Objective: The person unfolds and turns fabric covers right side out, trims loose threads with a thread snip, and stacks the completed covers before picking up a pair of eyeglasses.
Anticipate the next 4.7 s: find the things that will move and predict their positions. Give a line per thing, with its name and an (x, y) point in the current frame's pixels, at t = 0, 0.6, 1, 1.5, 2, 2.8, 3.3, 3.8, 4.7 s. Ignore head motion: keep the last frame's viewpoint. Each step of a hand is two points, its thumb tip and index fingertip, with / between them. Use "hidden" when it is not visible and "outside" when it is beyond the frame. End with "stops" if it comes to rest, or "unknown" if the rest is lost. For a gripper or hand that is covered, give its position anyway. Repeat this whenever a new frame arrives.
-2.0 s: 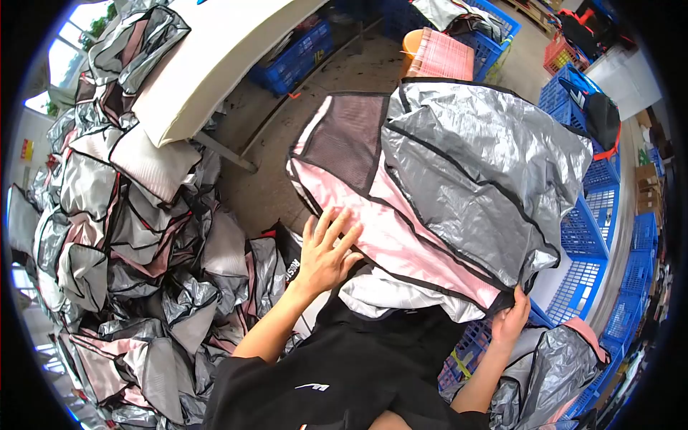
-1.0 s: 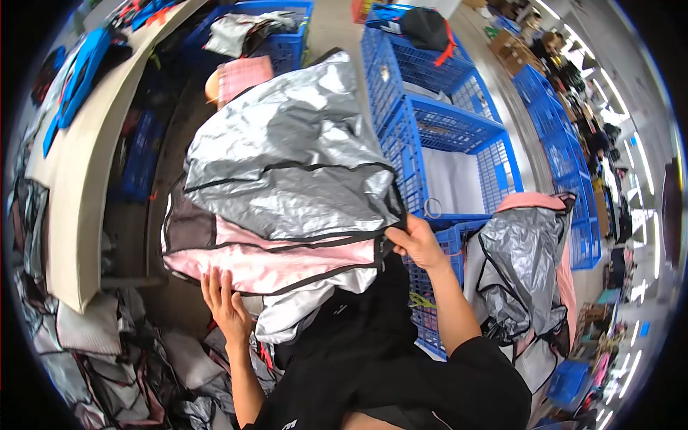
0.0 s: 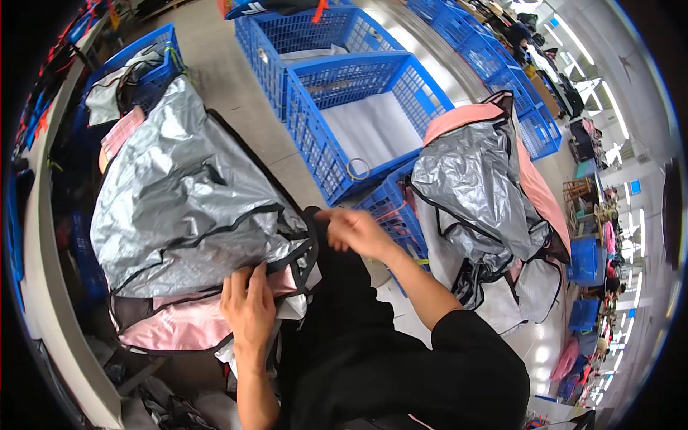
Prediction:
pink and silver fabric cover: (193, 226) (189, 234) (188, 236) (183, 240) stops
small black thread snip: hidden (393, 177) (324, 238) (318, 241) (319, 240) (320, 236) (317, 238) stops
left hand: (263, 280)/(262, 266) (271, 290)/(283, 264) (274, 292)/(284, 266) (275, 289)/(281, 264) stops
right hand: (329, 223)/(323, 219) (390, 183)/(387, 182) (318, 251)/(324, 234) (311, 251)/(320, 237) (310, 252)/(319, 235) (312, 248)/(320, 231) (309, 249)/(317, 232) stops

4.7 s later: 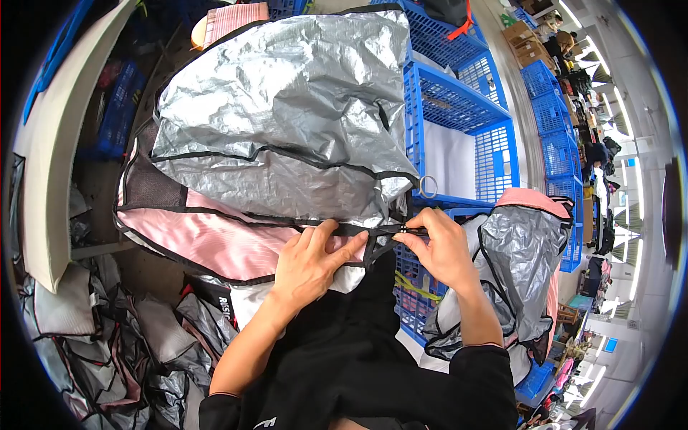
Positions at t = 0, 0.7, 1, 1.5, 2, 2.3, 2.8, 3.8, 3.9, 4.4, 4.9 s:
pink and silver fabric cover: (274, 153) (273, 152) (273, 152) (273, 152) (277, 152) (278, 154) (252, 164) (238, 190) (240, 188) (236, 198) (282, 189)
left hand: (338, 257)/(366, 233) (338, 257)/(366, 233) (339, 257)/(366, 233) (338, 256)/(365, 232) (332, 256)/(362, 233) (332, 255)/(362, 234) (333, 256)/(361, 230) (192, 236)/(185, 223) (201, 246)/(193, 244) (178, 251)/(167, 249) (303, 177)/(296, 114)
right hand: (399, 237)/(415, 228) (396, 238)/(412, 228) (396, 239)/(412, 229) (393, 238)/(410, 229) (453, 220)/(456, 220) (449, 217)/(452, 219) (459, 206)/(464, 200) (355, 250)/(353, 231) (362, 251)/(357, 232) (357, 269)/(355, 243) (349, 284)/(340, 260)

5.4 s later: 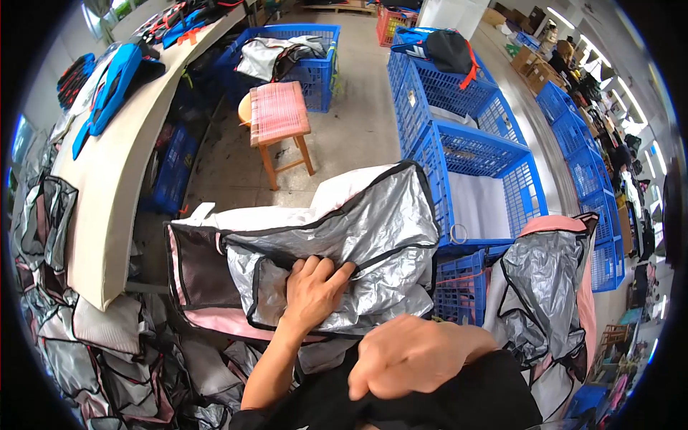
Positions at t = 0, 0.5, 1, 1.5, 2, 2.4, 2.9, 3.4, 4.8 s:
pink and silver fabric cover: (312, 258) (309, 257) (280, 271) (273, 274) (273, 290) (298, 273) (300, 275) (224, 13) (273, 30)
pink and silver fabric cover: (548, 282) (548, 282) (548, 282) (548, 282) (548, 282) (548, 282) (548, 282) (548, 282) (561, 291)
left hand: (343, 281)/(352, 266) (346, 281)/(352, 266) (350, 289)/(357, 269) (341, 291)/(339, 274) (204, 262)/(196, 254) (215, 304)/(181, 300) (219, 310)/(194, 307) (54, 117)/(39, 126) (340, 265)/(336, 257)
right hand: (367, 396)/(347, 390) outside (379, 210)/(385, 186) (370, 217)/(389, 198) (362, 250)/(377, 227) (382, 232)/(414, 188) (384, 224)/(392, 204) outside (585, 294)/(595, 287)

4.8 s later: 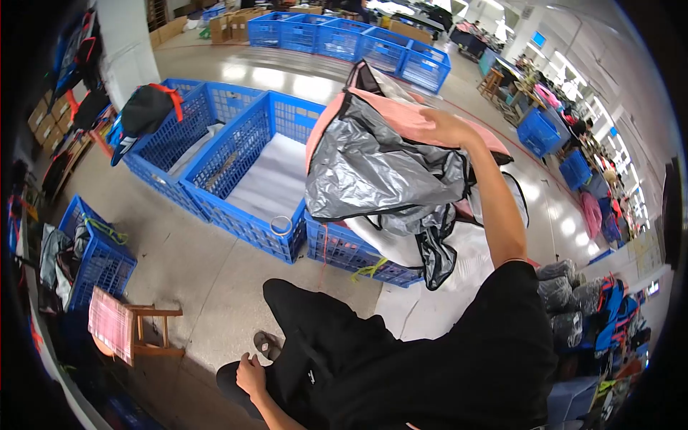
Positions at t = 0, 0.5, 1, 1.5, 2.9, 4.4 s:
pink and silver fabric cover: (392, 156) (370, 112) (168, 252) outside (227, 429) outside
left hand: (254, 357)/(247, 355) (256, 356)/(249, 353) (159, 392)/(158, 358) outside outside outside
right hand: (414, 131)/(417, 111) (422, 55)/(417, 48) (226, 35)/(199, 26) (115, 352)/(105, 356) (235, 409)/(232, 415) (209, 384)/(221, 381)

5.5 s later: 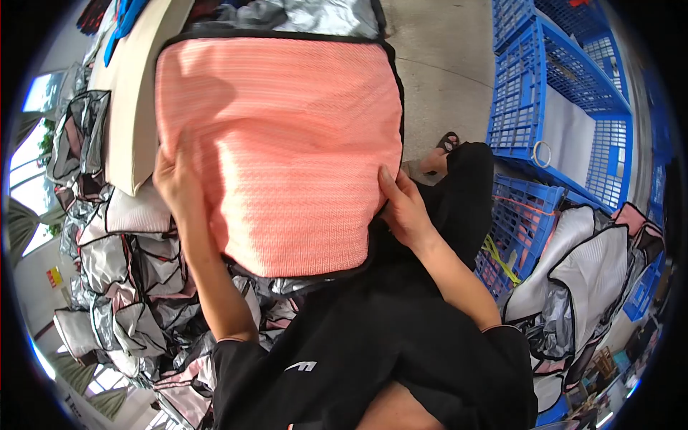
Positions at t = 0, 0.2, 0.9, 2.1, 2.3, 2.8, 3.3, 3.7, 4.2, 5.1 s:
pink and silver fabric cover: (282, 145) (301, 136) (323, 161) (350, 126) (351, 122) (306, 135) (320, 128) (365, 127) (377, 131) (342, 163)
left hand: (185, 134)/(188, 129) (178, 144)/(177, 144) (249, 183)/(246, 183) (274, 171)/(280, 168) (281, 158)/(291, 156) (305, 131)/(310, 129) (325, 214)/(301, 153) (401, 200)/(401, 161) (500, 293)/(517, 240) (295, 228)/(293, 220)
right hand: (385, 169)/(374, 161) (414, 144)/(412, 128) (401, 173)/(403, 150) (444, 160)/(441, 153) (453, 153)/(454, 156) (377, 202)/(397, 156) (451, 179)/(448, 158) (542, 207)/(539, 197) (597, 106)/(593, 60) (283, 184)/(281, 166)

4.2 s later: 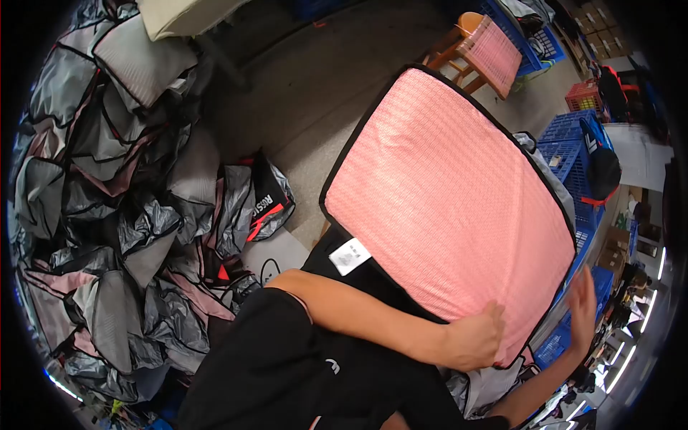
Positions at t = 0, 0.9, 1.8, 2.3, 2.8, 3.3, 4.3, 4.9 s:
pink and silver fabric cover: (451, 210) (440, 223) (452, 212) (449, 211) (456, 217) (482, 242) (470, 248) (604, 211)
left hand: (477, 359)/(497, 332) (304, 219)/(303, 209) (346, 203)/(348, 195) (339, 200)/(344, 202) (338, 212)/(342, 214) (360, 147)/(359, 127) (468, 167)/(461, 160) (588, 155)/(601, 156)
right hand: (572, 290)/(583, 267) (370, 192)/(372, 172) (353, 202)/(351, 182) (405, 157)/(398, 157) (512, 202)/(522, 200) (509, 233)/(518, 242) (536, 263)/(547, 259) (581, 320)/(580, 312)

